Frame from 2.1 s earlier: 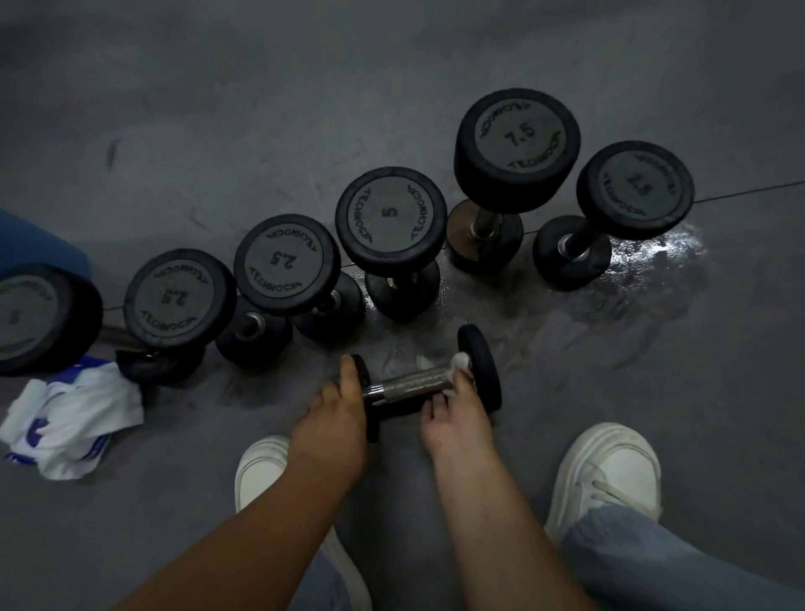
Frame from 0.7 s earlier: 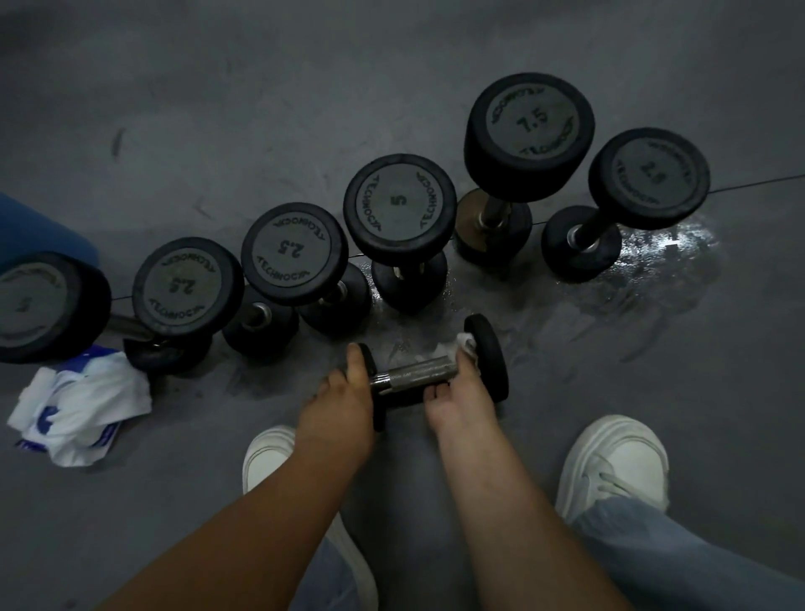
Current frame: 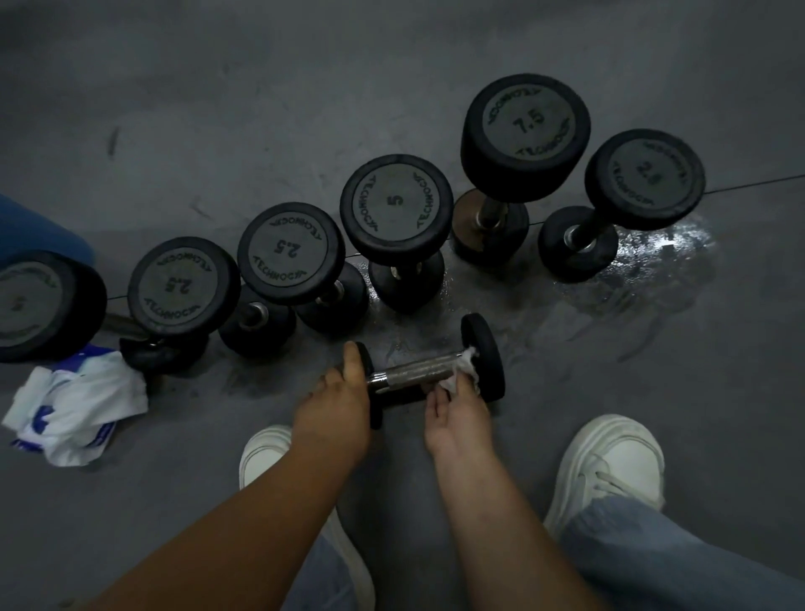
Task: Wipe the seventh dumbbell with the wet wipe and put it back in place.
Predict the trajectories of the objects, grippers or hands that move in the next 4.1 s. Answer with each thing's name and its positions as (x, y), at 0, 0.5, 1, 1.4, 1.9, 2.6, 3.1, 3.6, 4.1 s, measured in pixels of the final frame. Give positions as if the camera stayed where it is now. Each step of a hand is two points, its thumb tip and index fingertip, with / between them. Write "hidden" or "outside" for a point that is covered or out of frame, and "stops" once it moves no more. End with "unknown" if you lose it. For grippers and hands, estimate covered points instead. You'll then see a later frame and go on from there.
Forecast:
white wet wipe: (462, 368) (451, 384) (432, 382) (380, 370) (396, 370) (407, 333) (408, 350) (393, 361) (386, 357)
left hand: (369, 414)/(343, 334) (368, 415)/(344, 335) (373, 409)/(344, 330) (374, 400)/(346, 327) (380, 410)/(353, 333) (382, 406)/(352, 318) (374, 397)/(356, 337) (367, 416)/(338, 354) (367, 397)/(339, 340)
right hand: (453, 365)/(450, 368) (448, 387)/(448, 368) (438, 392)/(430, 365) (405, 412)/(388, 379) (403, 375)/(398, 361) (401, 361)/(399, 355) (433, 365)/(414, 344) (404, 387)/(396, 374) (392, 382)/(384, 359)

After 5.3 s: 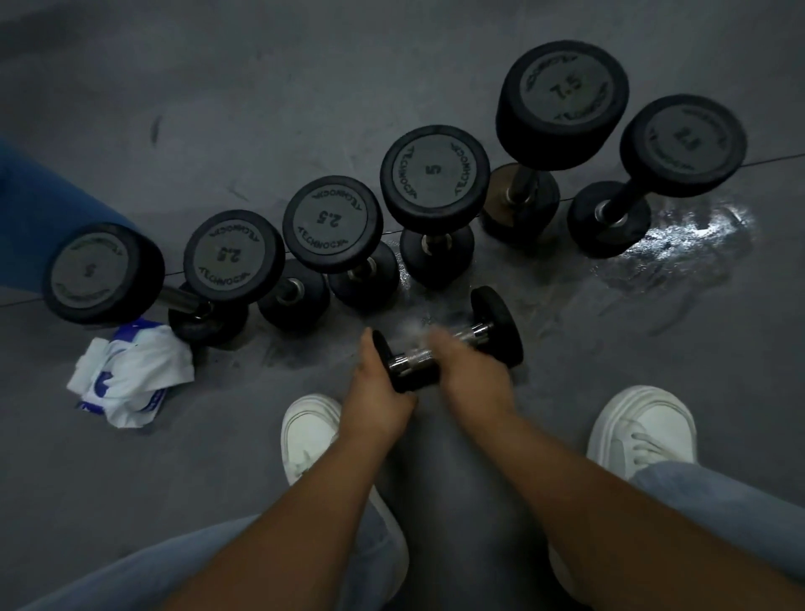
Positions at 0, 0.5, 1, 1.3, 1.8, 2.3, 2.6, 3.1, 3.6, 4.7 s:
small black dumbbell with chrome handle: (444, 348) (438, 344) (437, 339) (436, 334) (441, 336) (439, 331) (451, 343) (442, 327) stops
white wet wipe: (430, 335) (454, 314) (456, 314) (457, 314) (457, 309) (429, 320) (439, 320) (455, 319) (428, 320) (450, 312)
left hand: (409, 392)/(369, 326) (400, 365)/(363, 322) (397, 377)/(358, 314) (398, 369)/(360, 310) (401, 351)/(357, 322) (407, 370)/(360, 314) (417, 361)/(396, 345) (400, 360)/(361, 307) (400, 358)/(362, 305) (400, 342)/(373, 309)
right hand: (427, 361)/(418, 346) (458, 348)/(453, 326) (470, 332)/(455, 316) (449, 330)/(439, 323) (453, 340)/(440, 326) (425, 341)/(421, 331) (422, 361)/(409, 346) (451, 339)/(441, 325) (438, 324)/(430, 317) (443, 357)/(436, 312)

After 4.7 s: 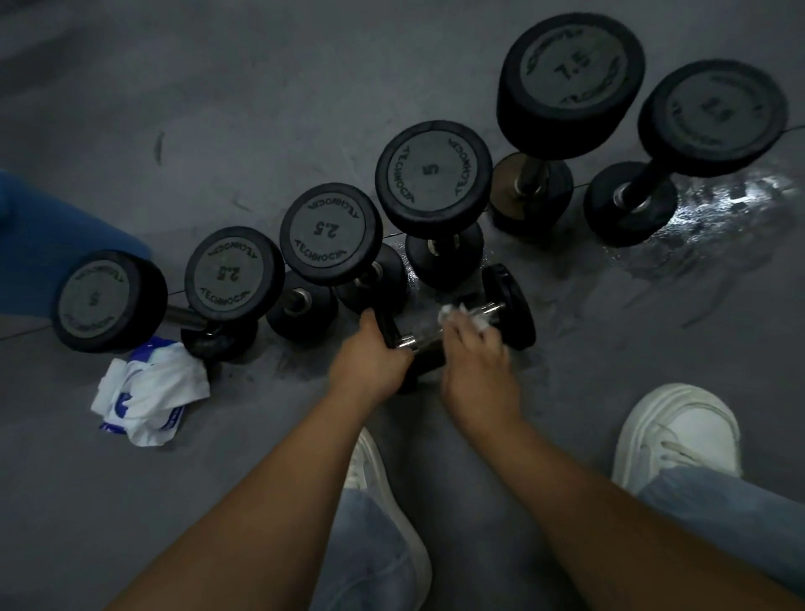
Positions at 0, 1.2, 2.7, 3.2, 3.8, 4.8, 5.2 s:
small black dumbbell with chrome handle: (453, 328) (460, 356) (446, 352) (439, 346) (435, 332) (457, 354) (475, 352)
white wet wipe: (460, 316) (440, 357) (461, 306) (460, 305) (415, 330) (432, 344) (468, 359)
left hand: (409, 351)/(380, 317) (416, 380)/(383, 341) (409, 368)/(365, 331) (394, 356)/(344, 327) (390, 357)/(356, 304) (411, 378)/(380, 328) (429, 370)/(388, 314)
right hand: (455, 364)/(446, 317) (426, 384)/(408, 355) (456, 366)/(446, 324) (451, 373)/(440, 332) (424, 386)/(407, 335) (458, 374)/(441, 334) (475, 359)/(480, 358)

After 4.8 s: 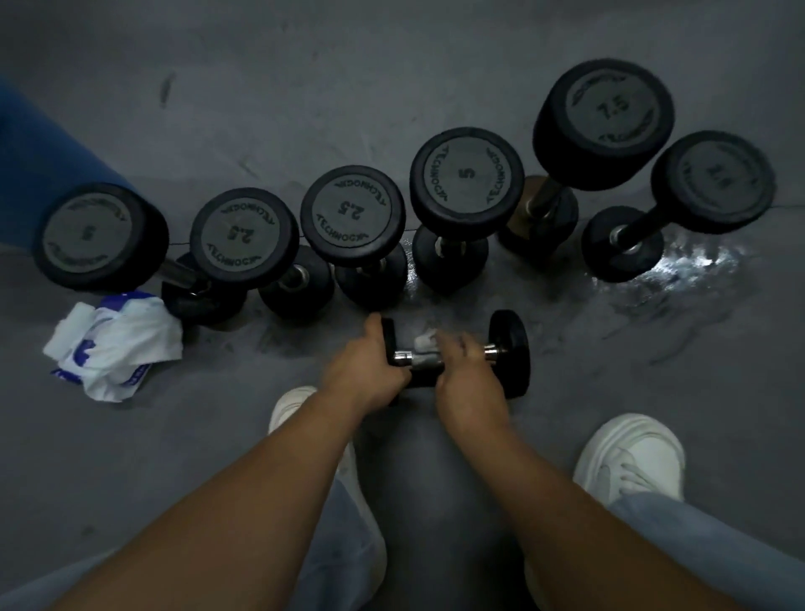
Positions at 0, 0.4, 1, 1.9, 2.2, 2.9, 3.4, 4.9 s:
small black dumbbell with chrome handle: (452, 355) (470, 356) (469, 351) (463, 341) (465, 338) (466, 337) (464, 334) (454, 341)
white wet wipe: (428, 341) (463, 361) (465, 331) hidden hidden (435, 331) (441, 339) (479, 313)
left hand: (403, 371)/(380, 318) (423, 366)/(390, 305) (427, 354)/(394, 301) (422, 346)/(397, 306) (427, 344)/(396, 302) (433, 343)/(396, 301) (426, 358)/(396, 298) (431, 395)/(374, 332)
right hand: (448, 374)/(437, 334) (471, 362)/(474, 362) (469, 342)/(472, 344) (469, 323)/(464, 301) (458, 360)/(469, 330) (445, 351)/(443, 339) (451, 334)/(446, 316) (471, 348)/(468, 320)

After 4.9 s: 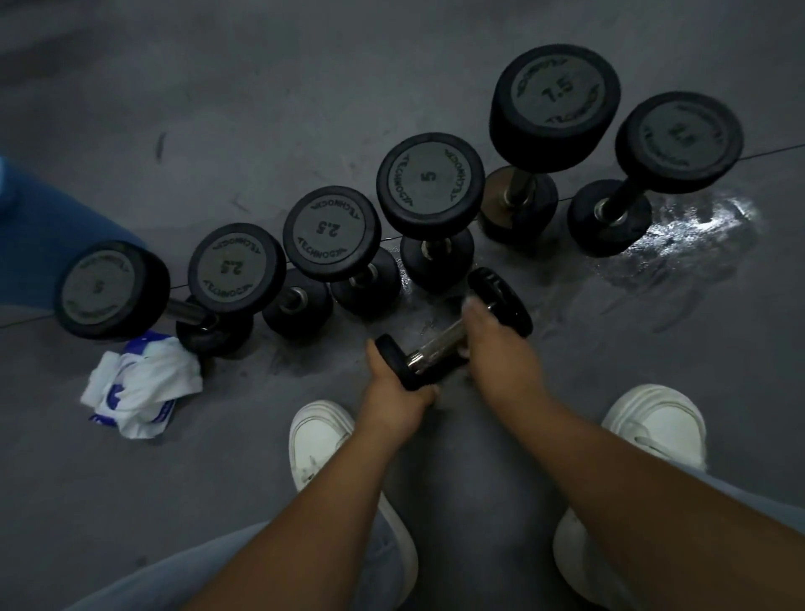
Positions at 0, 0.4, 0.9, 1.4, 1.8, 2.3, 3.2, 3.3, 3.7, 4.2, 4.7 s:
white wet wipe: (469, 306) (422, 331) (431, 328) (455, 321) (433, 327) (451, 314) (409, 329) (406, 333) (440, 328) (409, 329) (428, 347)
left hand: (434, 392)/(373, 340) (427, 388)/(382, 337) (408, 365)/(366, 319) (412, 378)/(371, 309) (412, 375)/(371, 309) (418, 384)/(367, 324) (405, 361)/(371, 317) (408, 353)/(379, 329) (407, 394)/(366, 323) (410, 378)/(371, 310) (396, 372)/(373, 316)
right hand: (466, 341)/(460, 315) (442, 364)/(414, 335) (433, 367)/(419, 332) (460, 338)/(457, 331) (444, 354)/(434, 334) (462, 342)/(454, 326) (425, 379)/(411, 328) (415, 361)/(409, 329) (467, 338)/(452, 318) (428, 345)/(417, 318) (450, 347)/(443, 332)

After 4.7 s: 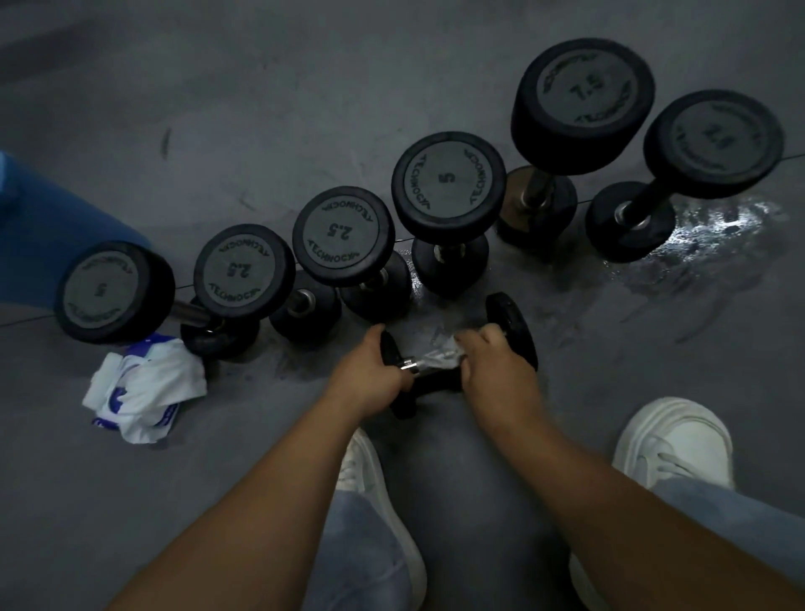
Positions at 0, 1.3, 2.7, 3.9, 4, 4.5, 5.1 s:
small black dumbbell with chrome handle: (454, 354) (455, 355) (447, 361) (443, 366) (452, 365) (424, 364) (466, 388)
white wet wipe: (441, 355) (457, 374) (436, 350) (469, 323) (478, 309) (542, 348) hidden
left hand: (408, 381)/(383, 321) (417, 389)/(378, 322) (407, 370)/(383, 347) (405, 387)/(371, 329) (409, 383)/(374, 318) (431, 372)/(431, 278) (506, 442)/(484, 316)
right hand: (465, 356)/(457, 340) (434, 389)/(410, 345) (460, 357)/(441, 331) (437, 361)/(428, 350) (450, 354)/(446, 348) (489, 378)/(485, 385) (555, 363)/(535, 340)

